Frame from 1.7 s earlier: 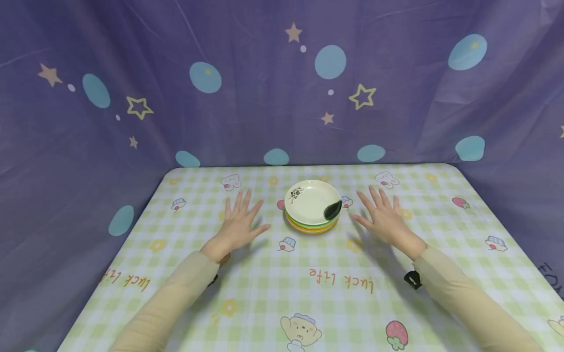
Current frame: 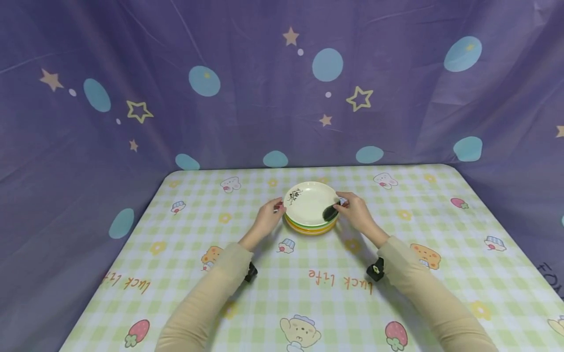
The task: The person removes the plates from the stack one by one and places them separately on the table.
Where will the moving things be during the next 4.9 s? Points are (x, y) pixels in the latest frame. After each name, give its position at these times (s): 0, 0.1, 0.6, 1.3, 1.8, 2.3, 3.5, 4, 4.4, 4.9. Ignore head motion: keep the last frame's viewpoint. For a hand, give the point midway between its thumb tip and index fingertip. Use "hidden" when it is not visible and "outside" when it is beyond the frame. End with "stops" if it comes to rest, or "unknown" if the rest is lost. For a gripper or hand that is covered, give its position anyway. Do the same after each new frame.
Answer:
cream plate with dark floral pattern: (312, 203) (312, 204) (312, 203) (315, 203) (324, 200) (338, 198) (370, 203) (375, 209) (377, 212) (378, 213)
right hand: (329, 199) (329, 199) (331, 199) (335, 199) (342, 197) (359, 196) (392, 202) (397, 208) stops

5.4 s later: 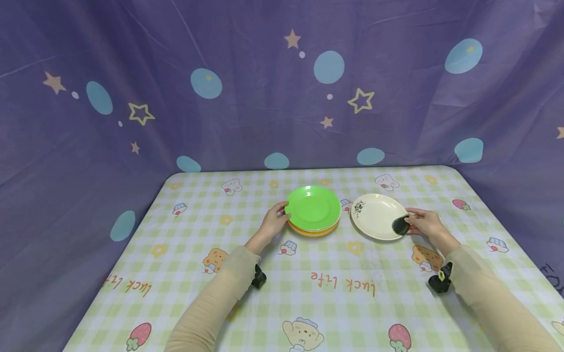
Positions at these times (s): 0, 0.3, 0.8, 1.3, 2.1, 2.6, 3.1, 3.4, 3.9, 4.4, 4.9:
right hand: (400, 214) (401, 212) (392, 204) (367, 203) (340, 201) (334, 201) (331, 203) (331, 204) (332, 205) (334, 205) (337, 205)

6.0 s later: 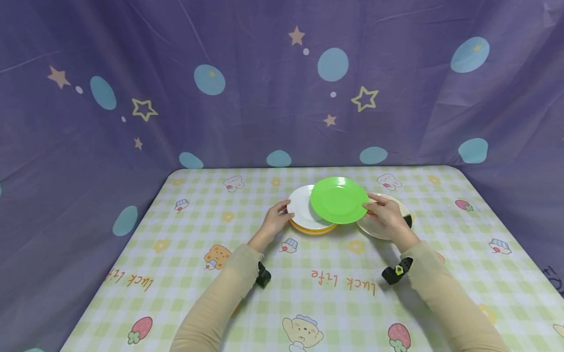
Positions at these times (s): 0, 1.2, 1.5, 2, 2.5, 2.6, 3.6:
green plate: (339, 200) (372, 199) (382, 199) (392, 199) (406, 199) (409, 200) (429, 203)
right hand: (357, 199) (393, 199) (404, 200) (411, 198) (424, 199) (427, 200) (449, 207)

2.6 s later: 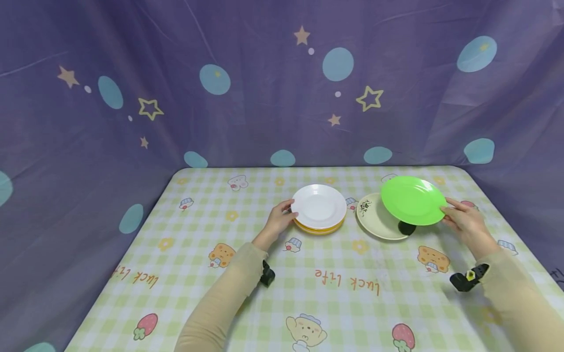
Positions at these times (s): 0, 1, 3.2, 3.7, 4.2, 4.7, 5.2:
green plate: (414, 200) (434, 203) hidden hidden (452, 221) stops
right hand: (432, 200) (455, 208) unknown

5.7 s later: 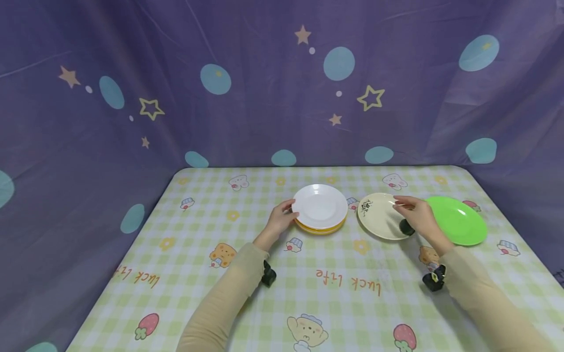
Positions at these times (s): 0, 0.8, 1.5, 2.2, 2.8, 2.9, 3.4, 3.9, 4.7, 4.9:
right hand: (388, 200) (353, 201) (342, 201) (337, 202) (339, 203) (339, 204) (341, 205) (342, 205) (348, 204) (350, 204)

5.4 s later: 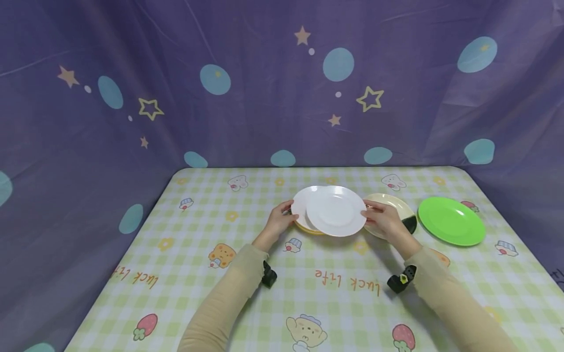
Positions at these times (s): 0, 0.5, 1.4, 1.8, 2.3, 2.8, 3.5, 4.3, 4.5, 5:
white plate: (337, 211) (347, 218) (370, 241) (378, 250) (390, 260) (399, 271) (404, 279) stops
right hand: (356, 206) (367, 213) (384, 224) (390, 230) (398, 237) (404, 243) (405, 250) stops

